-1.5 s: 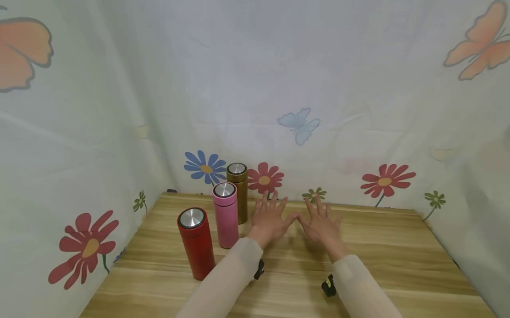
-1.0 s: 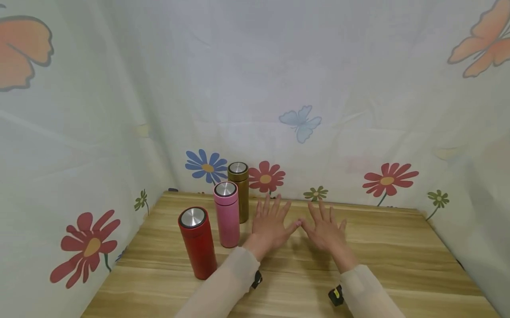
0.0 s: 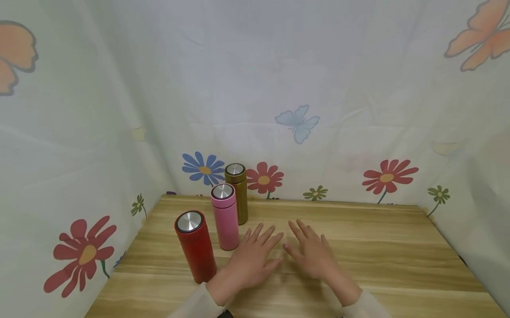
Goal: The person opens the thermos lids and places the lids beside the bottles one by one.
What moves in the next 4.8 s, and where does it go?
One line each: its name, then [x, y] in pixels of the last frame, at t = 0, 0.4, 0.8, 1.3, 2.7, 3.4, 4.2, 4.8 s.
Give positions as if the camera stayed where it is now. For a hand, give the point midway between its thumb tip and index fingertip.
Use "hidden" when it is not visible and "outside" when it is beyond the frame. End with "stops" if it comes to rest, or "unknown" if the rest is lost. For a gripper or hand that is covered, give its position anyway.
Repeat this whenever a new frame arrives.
red thermos with steel-topped lid: [197, 247] [197, 247] [197, 247] [197, 247] [196, 247] [196, 248] [207, 250] [222, 249]
left hand: [279, 244] [266, 264] [252, 280] [222, 292] [200, 259] [198, 258] [210, 259] [226, 257]
right hand: [281, 231] [267, 247] [252, 256] [233, 263] [203, 254] [202, 254] [212, 254] [226, 252]

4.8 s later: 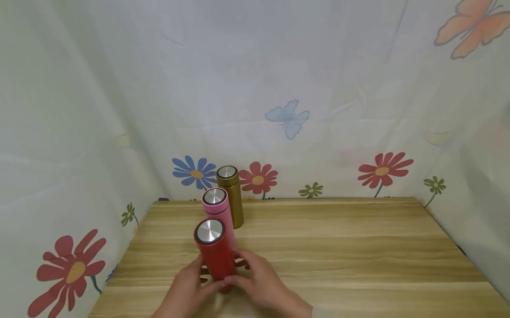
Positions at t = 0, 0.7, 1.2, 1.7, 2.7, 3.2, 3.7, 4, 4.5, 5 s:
red thermos with steel-topped lid: [217, 256] [241, 250] [255, 247] [270, 245] [285, 247] stops
left hand: [222, 263] [241, 255] [255, 255] [267, 254] [279, 255] [280, 256] [279, 256] [280, 256] [283, 261] [283, 261]
right hand: [221, 259] [243, 255] [256, 253] [269, 253] [282, 255] stops

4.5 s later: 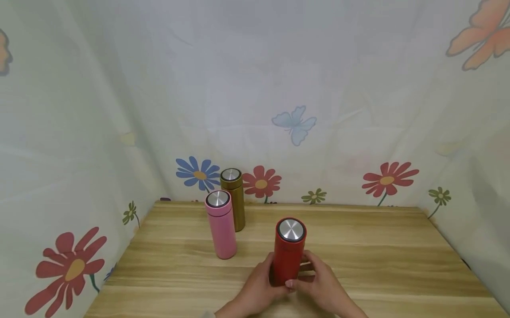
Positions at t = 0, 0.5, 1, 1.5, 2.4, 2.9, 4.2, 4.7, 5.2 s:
right hand: [283, 263] [282, 263] [283, 263] [288, 249] [279, 229] stops

